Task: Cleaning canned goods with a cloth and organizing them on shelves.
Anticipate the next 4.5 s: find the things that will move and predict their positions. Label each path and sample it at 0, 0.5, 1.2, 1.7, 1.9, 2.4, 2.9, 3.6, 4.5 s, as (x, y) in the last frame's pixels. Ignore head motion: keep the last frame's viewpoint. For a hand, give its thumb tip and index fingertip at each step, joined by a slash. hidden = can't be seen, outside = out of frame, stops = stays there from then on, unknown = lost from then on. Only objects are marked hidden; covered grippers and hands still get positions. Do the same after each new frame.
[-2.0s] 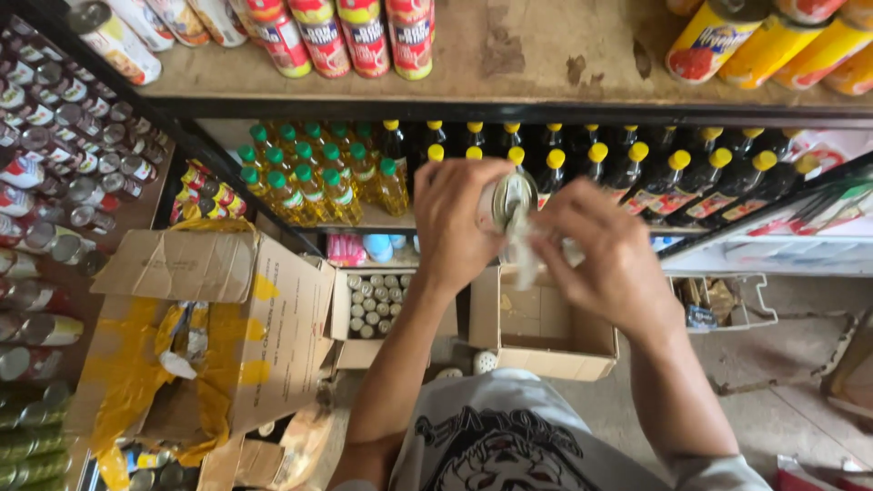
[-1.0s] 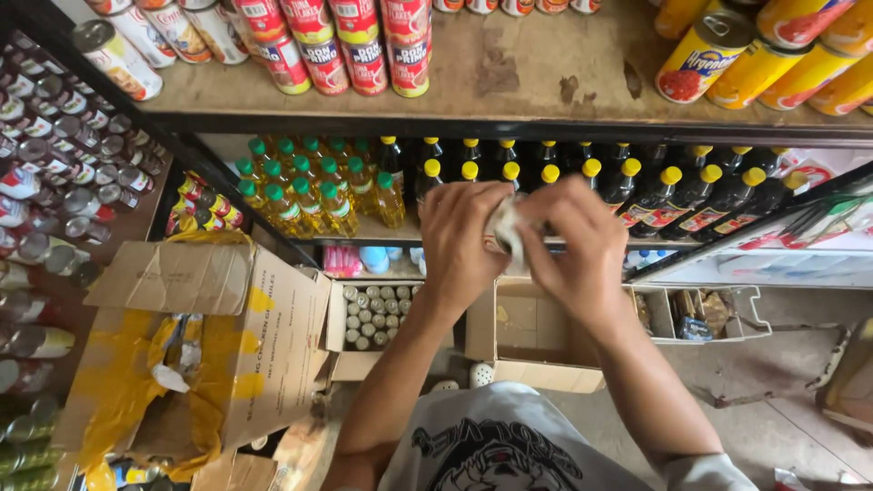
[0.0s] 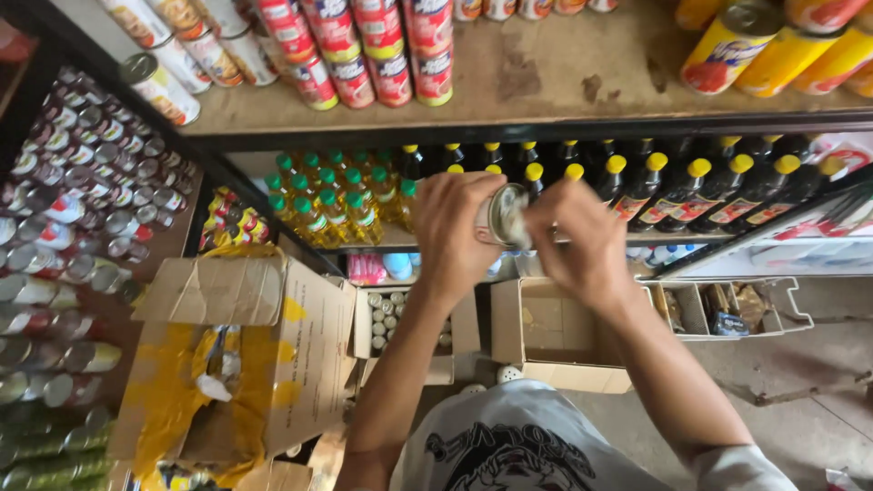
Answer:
small white cloth: (516, 221) (500, 243) (606, 227) (616, 205) (593, 229) (599, 101) (596, 55) (603, 54) (430, 283)
white and orange labelled can: (499, 215) (495, 220) (562, 198) (561, 195) (546, 187) (550, 66) outside outside outside
left hand: (514, 200)/(505, 182) (519, 214)/(498, 187) (538, 179)/(548, 169) (536, 181)/(545, 170) (522, 173)/(529, 163) (543, 59)/(506, 47) outside outside (396, 310)/(388, 304)
right hand: (527, 214)/(526, 223) (507, 243)/(508, 245) (611, 222)/(610, 239) (620, 197)/(617, 211) (599, 223)/(600, 234) (612, 103)/(615, 101) (605, 66)/(608, 77) (617, 55)/(622, 53) (428, 289)/(421, 283)

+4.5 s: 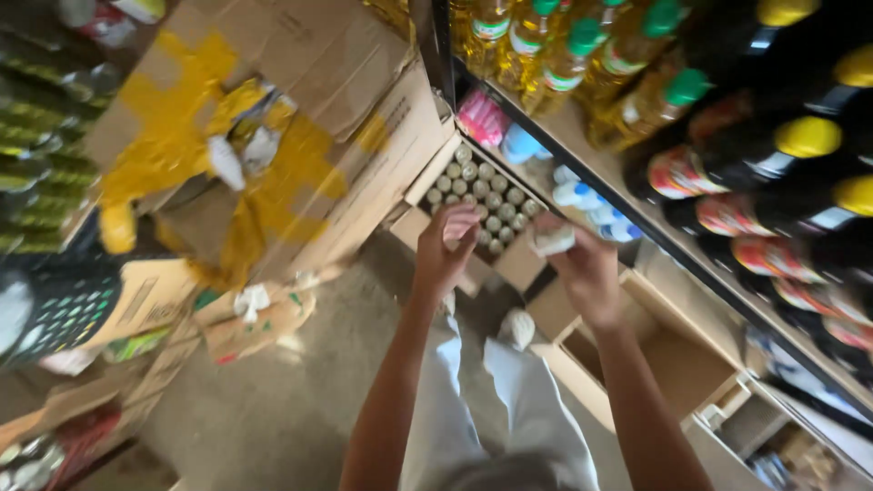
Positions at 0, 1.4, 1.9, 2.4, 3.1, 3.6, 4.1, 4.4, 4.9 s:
small white cloth: (551, 239) (646, 288) outside outside outside outside outside outside outside
white and orange labelled can: hidden (550, 237) outside outside outside outside outside outside outside
left hand: (478, 228)/(474, 206) (530, 229)/(544, 210) outside outside outside outside outside outside outside
right hand: (540, 243)/(539, 226) (651, 287)/(643, 278) outside outside outside outside outside outside outside

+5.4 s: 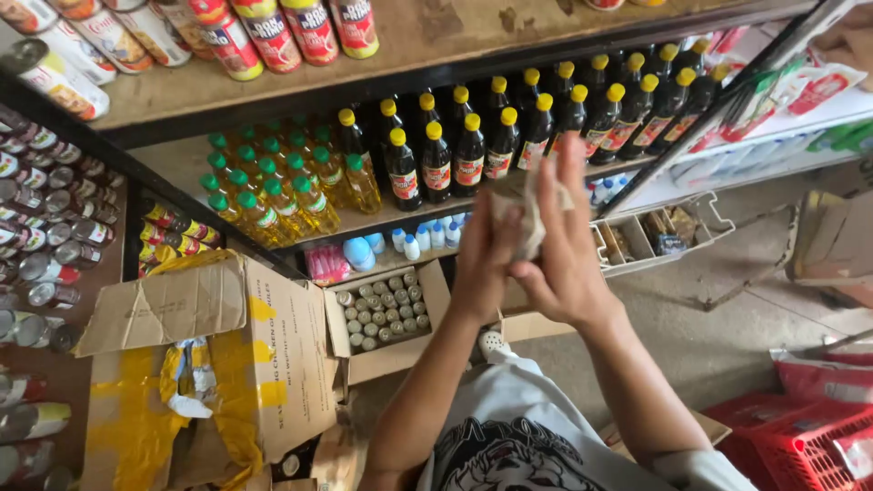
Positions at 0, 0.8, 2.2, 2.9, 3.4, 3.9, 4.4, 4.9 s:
small white cloth: (536, 211) (476, 261) (483, 231) (443, 275) (507, 229) (501, 225) (505, 222) (475, 252)
white and orange labelled can: (510, 218) (459, 223) (461, 238) (422, 223) (463, 226) (468, 218) (471, 228) (462, 230)
left hand: (526, 212)/(530, 187) (457, 226)/(464, 199) (470, 249)/(469, 194) (385, 212)/(426, 187) (476, 220)/(470, 189) (501, 242)/(481, 178) (512, 240)/(483, 188) (496, 228)/(473, 190)
right hand: (514, 272)/(541, 165) (461, 314)/(468, 222) (489, 303)/(499, 173) (436, 342)/(442, 246) (466, 291)/(471, 209) (500, 282)/(506, 178) (509, 222)/(493, 217) (495, 247)/(471, 249)

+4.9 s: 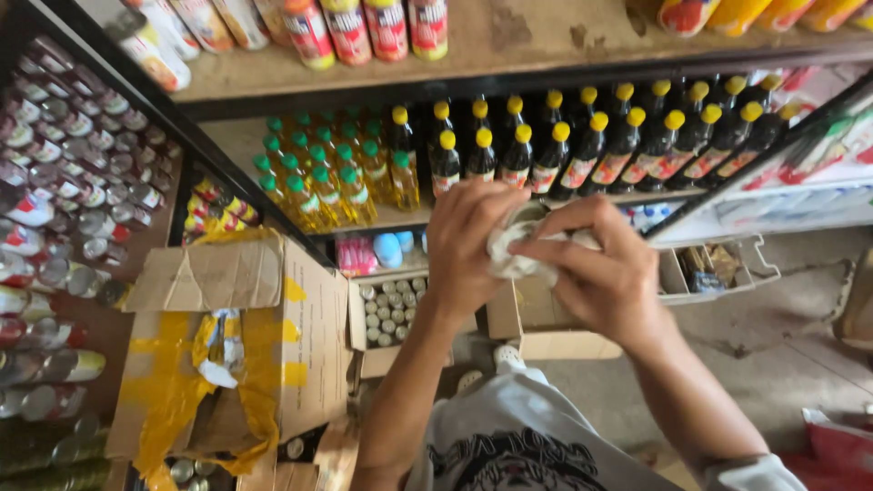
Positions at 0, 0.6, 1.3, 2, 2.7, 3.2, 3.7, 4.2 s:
small white cloth: (525, 255) (538, 230) (536, 224) (532, 207) (555, 193) (642, 110) hidden hidden
white and orange labelled can: (513, 232) (514, 227) (526, 202) (505, 196) (510, 180) (555, 109) (589, 9) outside
left hand: (547, 234)/(531, 194) (549, 227)/(525, 188) (550, 214)/(529, 175) (495, 189)/(529, 185) (510, 172)/(518, 177) (590, 126)/(540, 71) (513, 37)/(493, 19) (512, 31)/(507, 37)
right hand: (545, 253)/(522, 251) (551, 229)/(540, 221) (553, 235)/(545, 232) (553, 212)/(537, 220) (571, 201)/(556, 204) (627, 94)/(615, 78) (581, 36)/outside outside

